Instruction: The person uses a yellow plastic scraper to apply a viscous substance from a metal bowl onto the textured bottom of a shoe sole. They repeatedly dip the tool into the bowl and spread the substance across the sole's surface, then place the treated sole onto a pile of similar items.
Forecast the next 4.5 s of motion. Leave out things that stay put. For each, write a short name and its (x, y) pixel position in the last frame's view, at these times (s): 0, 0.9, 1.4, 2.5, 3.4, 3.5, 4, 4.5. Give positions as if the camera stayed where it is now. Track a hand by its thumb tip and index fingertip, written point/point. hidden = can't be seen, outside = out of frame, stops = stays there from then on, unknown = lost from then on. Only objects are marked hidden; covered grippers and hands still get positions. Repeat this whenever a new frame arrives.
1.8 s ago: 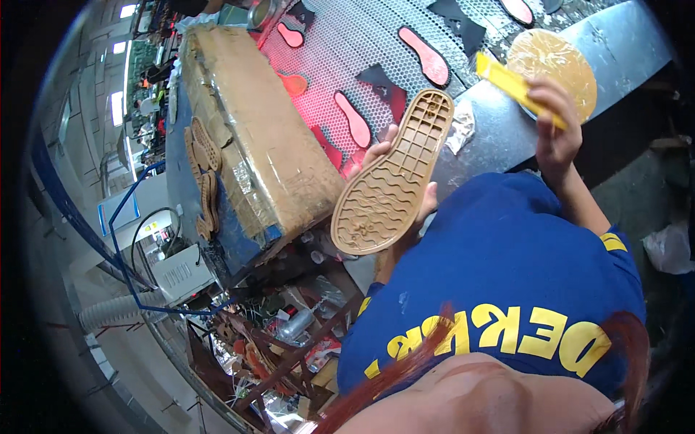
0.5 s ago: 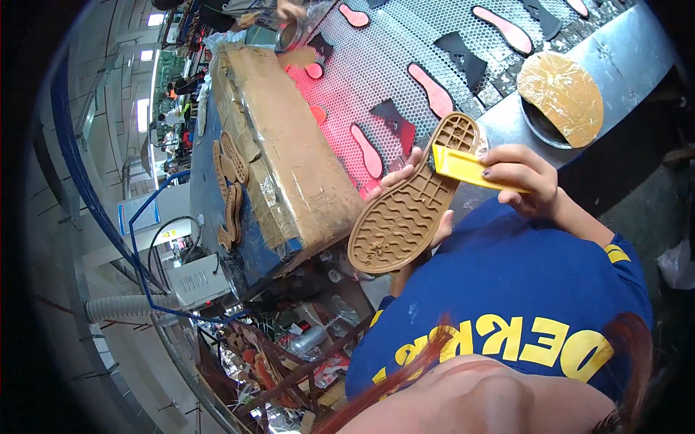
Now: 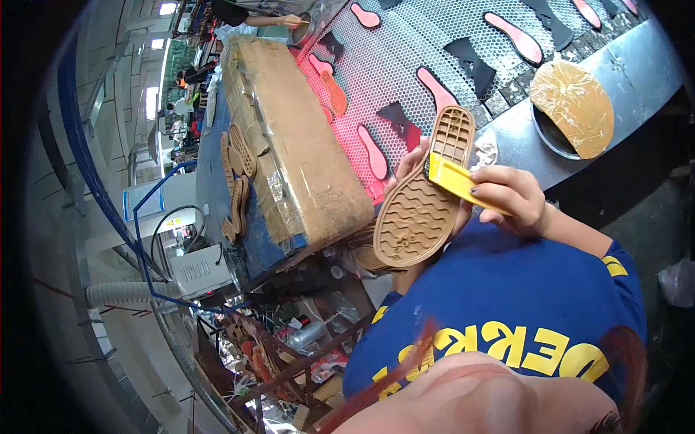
yellow plastic scraper: (463, 182) (429, 210) (429, 206) (406, 116) (414, 157) (413, 155) (495, 77) (502, 112)
tan rubber shoe sole: (428, 191) (446, 164) (445, 163) (404, 170) (401, 180) (402, 174) (338, 92) (335, 100)
left hand: (458, 188)/(436, 147) (421, 164)/(431, 133) (423, 152)/(440, 132) (361, 149)/(403, 122) (383, 150)/(411, 126) (382, 149)/(407, 122) (348, 97)/(366, 84) (419, 234)/(392, 234)
right hand: (478, 221)/(479, 190) (455, 245)/(449, 217) (455, 241)/(450, 211) (434, 133)/(421, 125) (438, 149)/(422, 145) (440, 154)/(422, 152) (508, 75)/(504, 67) (509, 110)/(505, 102)

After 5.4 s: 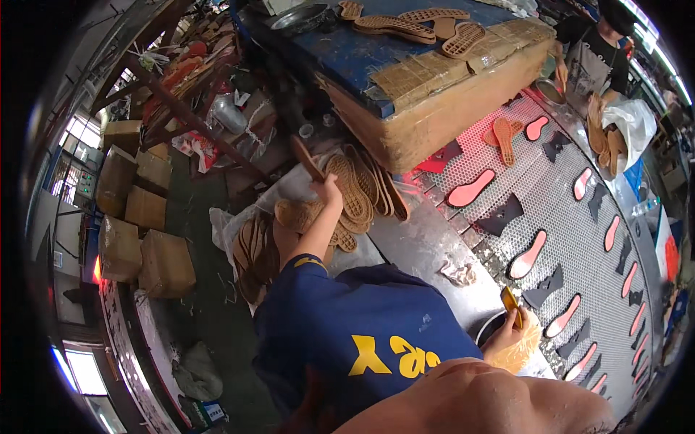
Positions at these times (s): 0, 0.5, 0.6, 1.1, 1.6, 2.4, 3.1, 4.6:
yellow plastic scraper: (511, 306) (517, 312) (514, 322) (494, 326) (487, 321) (512, 310) (536, 274) (481, 269)
tan rubber shoe sole: (308, 161) (458, 194) (467, 200) (464, 217) (473, 222) (493, 247) (500, 264) (488, 257)
left hand: (329, 171)/(313, 175) (431, 201)/(435, 197) (445, 216)/(452, 211) (440, 221)/(455, 217) (446, 225)/(462, 222) (468, 228)/(480, 247) (471, 246)/(478, 264) (470, 220)/(483, 249)
right hand: (517, 310)/(520, 306) (519, 317)/(521, 314) (515, 328)/(517, 325) (489, 327)/(493, 327) (486, 325)/(489, 324) (517, 332)/(516, 321) (517, 286)/(530, 284) (462, 288)/(477, 285)

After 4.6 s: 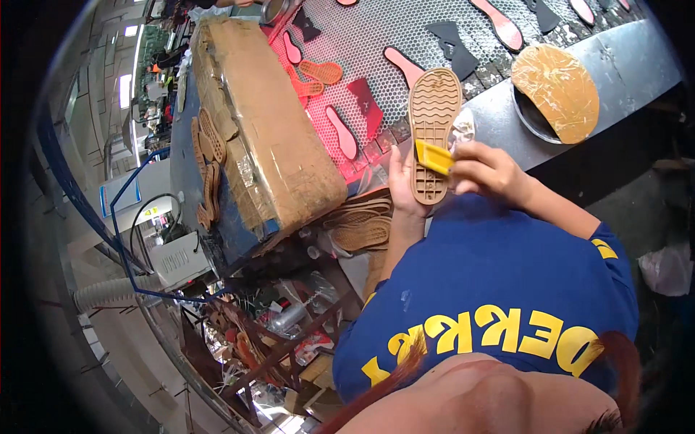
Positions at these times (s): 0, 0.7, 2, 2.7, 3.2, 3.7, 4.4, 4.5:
yellow plastic scraper: (438, 159) (448, 180) (535, 98) (538, 119) (535, 104) (496, 98) (461, 127) (453, 134)
tan rubber shoe sole: (433, 132) (444, 135) (476, 130) (372, 155) (380, 153) (399, 155) (408, 158) (409, 157)
left hand: (388, 146)/(427, 129) (403, 141)/(443, 131) (436, 115)/(483, 121) (411, 159)/(370, 120) (408, 173)/(351, 130) (436, 180)/(408, 129) (450, 185)/(422, 127) (452, 181)/(421, 127)
right hand: (457, 190)/(458, 169) (472, 202)/(471, 182) (589, 89)/(568, 88) (538, 128)/(536, 119) (553, 103)/(545, 98) (528, 124)/(517, 103) (488, 163)/(484, 135) (479, 173)/(476, 142)

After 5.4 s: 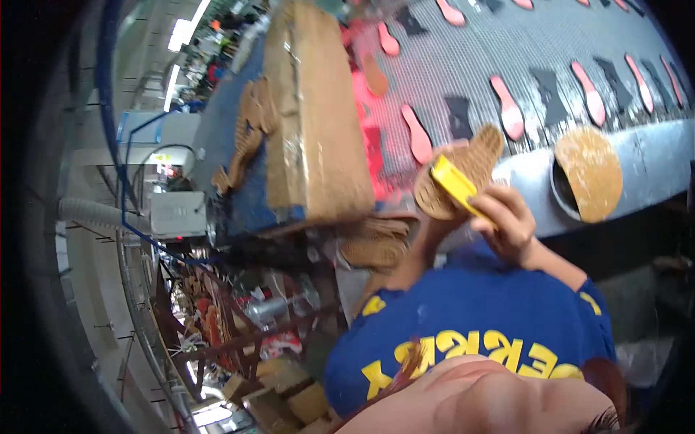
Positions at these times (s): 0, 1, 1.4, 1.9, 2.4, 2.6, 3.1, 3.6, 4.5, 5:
yellow plastic scraper: (458, 187) (466, 200) (522, 150) (486, 146) (471, 177) (495, 143) (456, 218) (478, 166) (534, 177) (535, 160)
tan rubber shoe sole: (462, 174) (484, 180) (454, 160) (443, 183) (449, 186) (451, 191) (452, 188) (453, 190) (375, 100) (375, 100)
left hand: (474, 187)/(455, 150) (489, 211)/(484, 152) (435, 161)/(438, 124) (412, 153)/(463, 143) (418, 152)/(464, 147) (425, 158)/(471, 153) (428, 147)/(476, 149) (436, 153)/(472, 153) (427, 183)/(423, 179) (404, 231)/(377, 240)
right hand: (467, 226)/(478, 199) (495, 244)/(494, 216) (537, 161)/(549, 153) (493, 166)/(491, 151) (478, 189)/(471, 178) (493, 157)/(488, 145) (467, 222)/(452, 217) (477, 174)/(468, 159) (532, 175)/(531, 169) (533, 157)/(530, 148)

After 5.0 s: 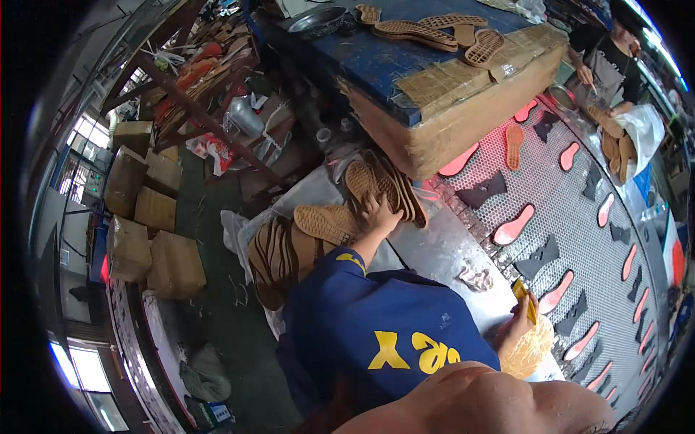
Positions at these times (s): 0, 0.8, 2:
yellow plastic scraper: (525, 301) (524, 327) (511, 336)
tan rubber shoe sole: (384, 187) (404, 211) (461, 218)
tan rubber shoe sole: (400, 191) (422, 217) (446, 251)
left hand: (401, 212)/(379, 191) (437, 231)/(399, 211) (447, 202)/(454, 198)
right hand: (526, 298)/(530, 292) (527, 327)/(531, 323) (514, 337)/(516, 336)

